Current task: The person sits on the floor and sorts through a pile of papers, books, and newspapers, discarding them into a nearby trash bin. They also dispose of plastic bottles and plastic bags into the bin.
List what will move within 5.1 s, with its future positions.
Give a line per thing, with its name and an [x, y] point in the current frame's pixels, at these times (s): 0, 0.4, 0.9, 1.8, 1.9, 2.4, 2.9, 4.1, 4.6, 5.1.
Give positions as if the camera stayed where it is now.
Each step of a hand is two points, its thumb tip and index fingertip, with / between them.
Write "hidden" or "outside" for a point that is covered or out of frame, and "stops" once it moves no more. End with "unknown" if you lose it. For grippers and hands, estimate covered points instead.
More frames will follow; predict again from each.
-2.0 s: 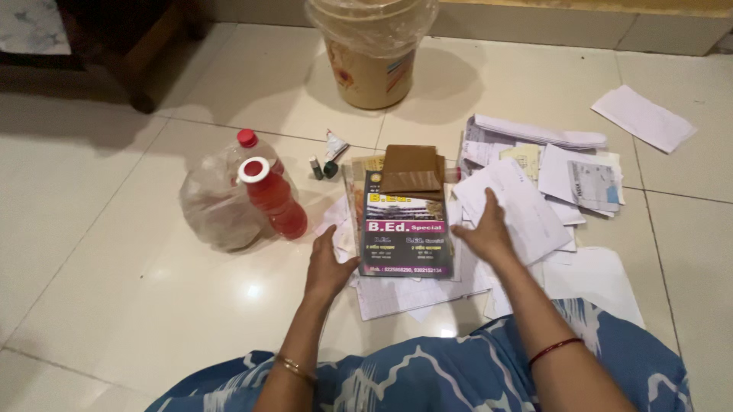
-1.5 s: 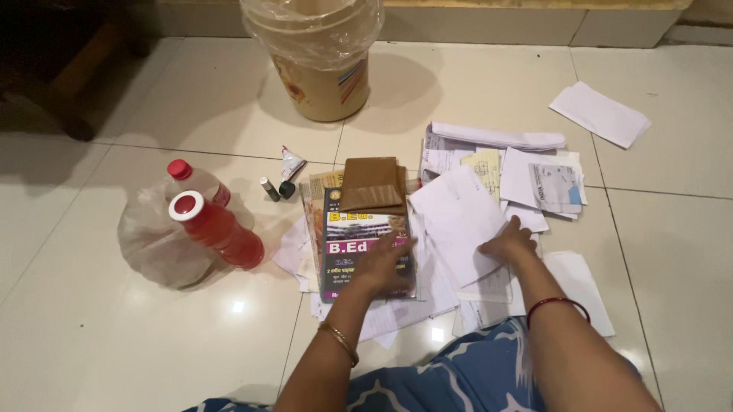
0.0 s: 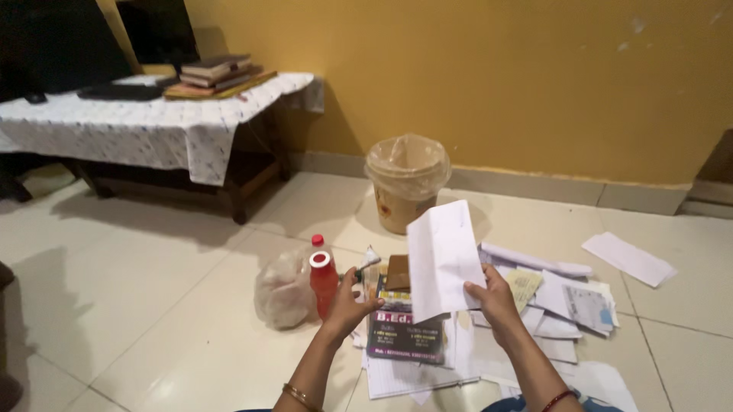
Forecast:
folded white documents: [444, 260] [415, 255] [397, 238] [394, 284] [394, 285] [401, 277] [390, 302] [404, 312] stops
left hand: [384, 302]/[353, 267] [367, 270]/[349, 253] [364, 264]/[355, 249] [374, 308]/[374, 295] [375, 307]/[375, 295] [394, 311]/[385, 291] [384, 317]/[382, 307] [375, 315]/[386, 317] [364, 311]/[383, 307] [362, 311]/[380, 309]
right hand: [466, 283]/[466, 269] [446, 286]/[440, 262] [427, 274]/[422, 252] [423, 308]/[423, 298] [424, 306]/[425, 299] [409, 320]/[403, 304] [400, 328]/[424, 289] [417, 321]/[419, 316] [438, 315]/[443, 307] [442, 312]/[459, 299]

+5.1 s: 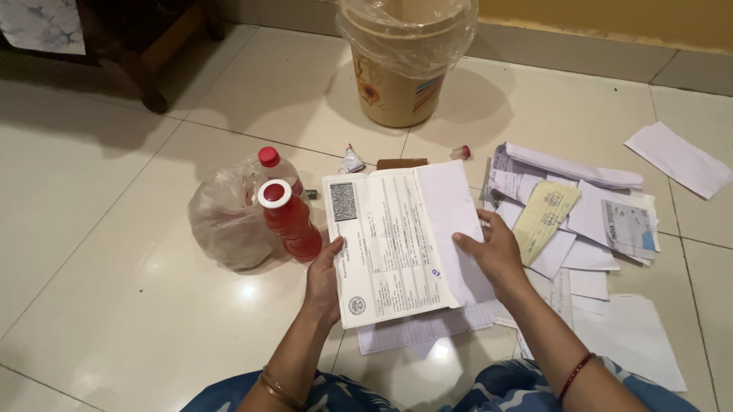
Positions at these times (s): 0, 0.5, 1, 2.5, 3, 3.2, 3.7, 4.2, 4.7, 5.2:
folded white documents: [407, 241] [403, 245] [404, 237] [425, 224] [431, 217] [432, 215] [417, 224] [382, 236] [418, 216] [428, 216]
left hand: [340, 240]/[366, 234] [346, 237]/[367, 233] [354, 236]/[353, 226] [340, 234]/[340, 222] [330, 232]/[327, 217] [326, 232]/[324, 218] [353, 237]/[329, 207] [396, 252]/[398, 237] [347, 238]/[348, 222] [341, 235]/[344, 221]
right hand: [455, 236]/[476, 214] [436, 266]/[479, 201] [460, 240]/[469, 205] [522, 215]/[512, 209] [549, 215]/[549, 205] [560, 215]/[563, 202] [483, 212]/[481, 201] [405, 266]/[414, 228] [506, 214]/[506, 197] [530, 210]/[528, 195]

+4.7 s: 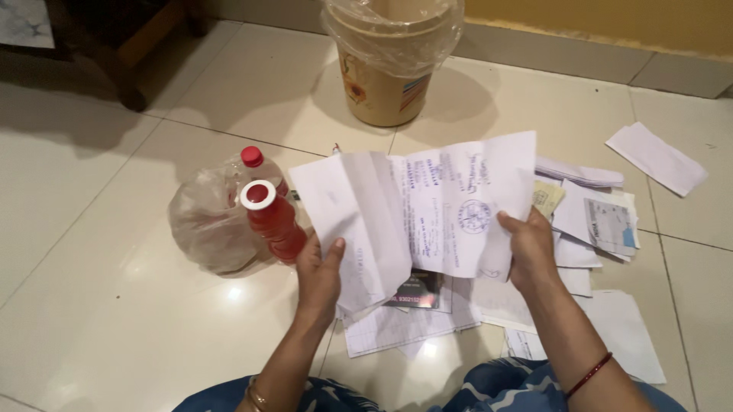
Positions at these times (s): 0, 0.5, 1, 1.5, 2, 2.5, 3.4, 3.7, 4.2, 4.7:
folded white documents: [412, 217] [422, 218] [423, 215] [420, 215] [397, 237] [390, 239] [426, 231] [424, 231] [430, 218] [412, 234]
left hand: [341, 240]/[342, 225] [335, 238]/[338, 224] [334, 238]/[336, 222] [338, 237]/[335, 220] [363, 252]/[364, 227] [336, 240]/[388, 242] [364, 249]/[336, 216] [372, 254]/[371, 233] [382, 264]/[366, 221] [366, 254]/[365, 231]
right hand: [500, 215]/[499, 198] [522, 211]/[521, 196] [530, 209]/[524, 195] [523, 207]/[521, 194] [444, 233]/[432, 229] [423, 243]/[410, 224] [467, 232]/[471, 196] [486, 228]/[475, 190] [464, 227]/[464, 212] [447, 244]/[445, 239]

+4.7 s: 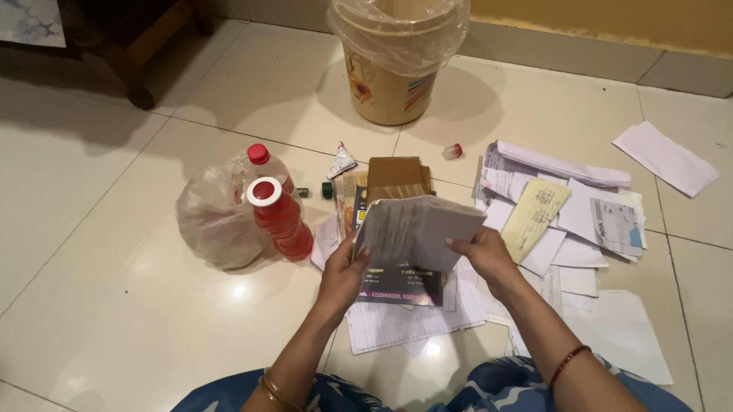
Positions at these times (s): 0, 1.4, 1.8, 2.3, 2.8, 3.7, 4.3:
folded white documents: [415, 232] [375, 244] [369, 239] [372, 223] [427, 184] outside outside
left hand: [368, 252]/[368, 229] [359, 241]/[372, 230] [364, 247]/[363, 230] [363, 243]/[354, 223] [319, 215]/[314, 198] [190, 143]/[182, 128] [182, 141]/[171, 121]
right hand: [450, 242]/[447, 237] [383, 306]/[382, 256] [404, 278]/[413, 244] [411, 272]/[410, 231] [454, 230]/[456, 211] [472, 2]/outside outside

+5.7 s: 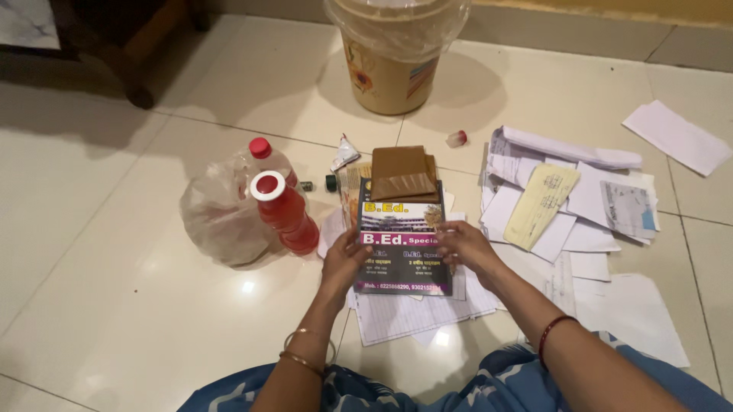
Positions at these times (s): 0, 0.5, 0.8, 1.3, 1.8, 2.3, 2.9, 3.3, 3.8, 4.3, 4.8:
dark B.Ed. flyer: [403, 238] [400, 246] [399, 244] [400, 243] [401, 243] [401, 240] [387, 235] [388, 240] [387, 232] [389, 224] [394, 211]
folded brown cardboard: [403, 173] [403, 173] [399, 178] [418, 177] [439, 176] [438, 168] stops
left hand: [369, 248]/[358, 227] [371, 237]/[358, 220] [367, 234]/[355, 219] [360, 231]/[354, 220] [368, 238]/[356, 231] [368, 235]/[356, 226] [358, 232]/[359, 217] [374, 228]/[377, 218] [386, 234]/[369, 219] [383, 231]/[355, 185] [363, 219]/[357, 215]
right hand: [439, 238]/[442, 232] [428, 223]/[418, 205] [412, 217]/[411, 179] [433, 215]/[433, 200] [418, 234]/[427, 207] [440, 222]/[454, 199] [404, 223]/[396, 205] [401, 239]/[394, 230] [391, 240]/[404, 202] [406, 220]/[406, 214] [435, 207]/[439, 194]

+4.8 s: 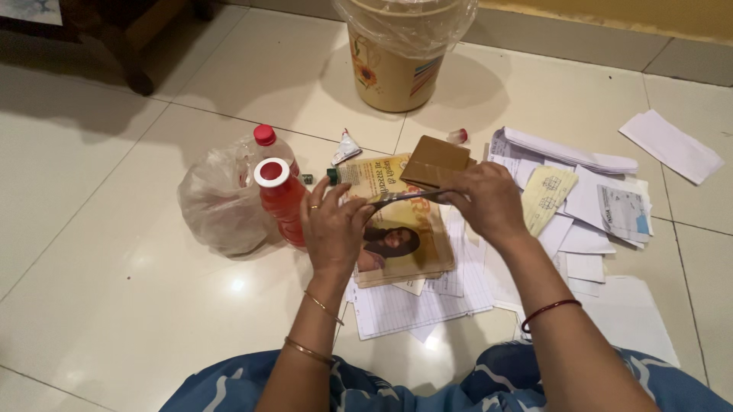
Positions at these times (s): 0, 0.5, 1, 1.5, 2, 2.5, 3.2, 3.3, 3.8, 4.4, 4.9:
dark B.Ed. flyer: [403, 196] [433, 194] [449, 107] outside outside outside outside outside hidden hidden hidden
yellow folded newspaper: [395, 222] [395, 222] [395, 222] [395, 222] [395, 222] [395, 222] [395, 222] [395, 222] [396, 217] [396, 217] [410, 227]
left hand: [369, 206]/[363, 203] [364, 199]/[353, 203] [321, 123]/[294, 85] [266, 53]/[243, 19] [263, 61]/[236, 31] [338, 155]/[329, 133] [375, 249]/[366, 240] [374, 250]/[370, 242] [362, 252]/[337, 246] [364, 249]/[347, 236] [378, 253]/[369, 247]
right hand: [440, 197]/[445, 186] [487, 164]/[483, 162] [521, 124]/[523, 113] outside outside [477, 164]/[464, 156] [443, 246]/[449, 232] [443, 241]/[450, 229] [436, 254]/[447, 230] [444, 243]/[442, 240] [447, 232]/[460, 211]

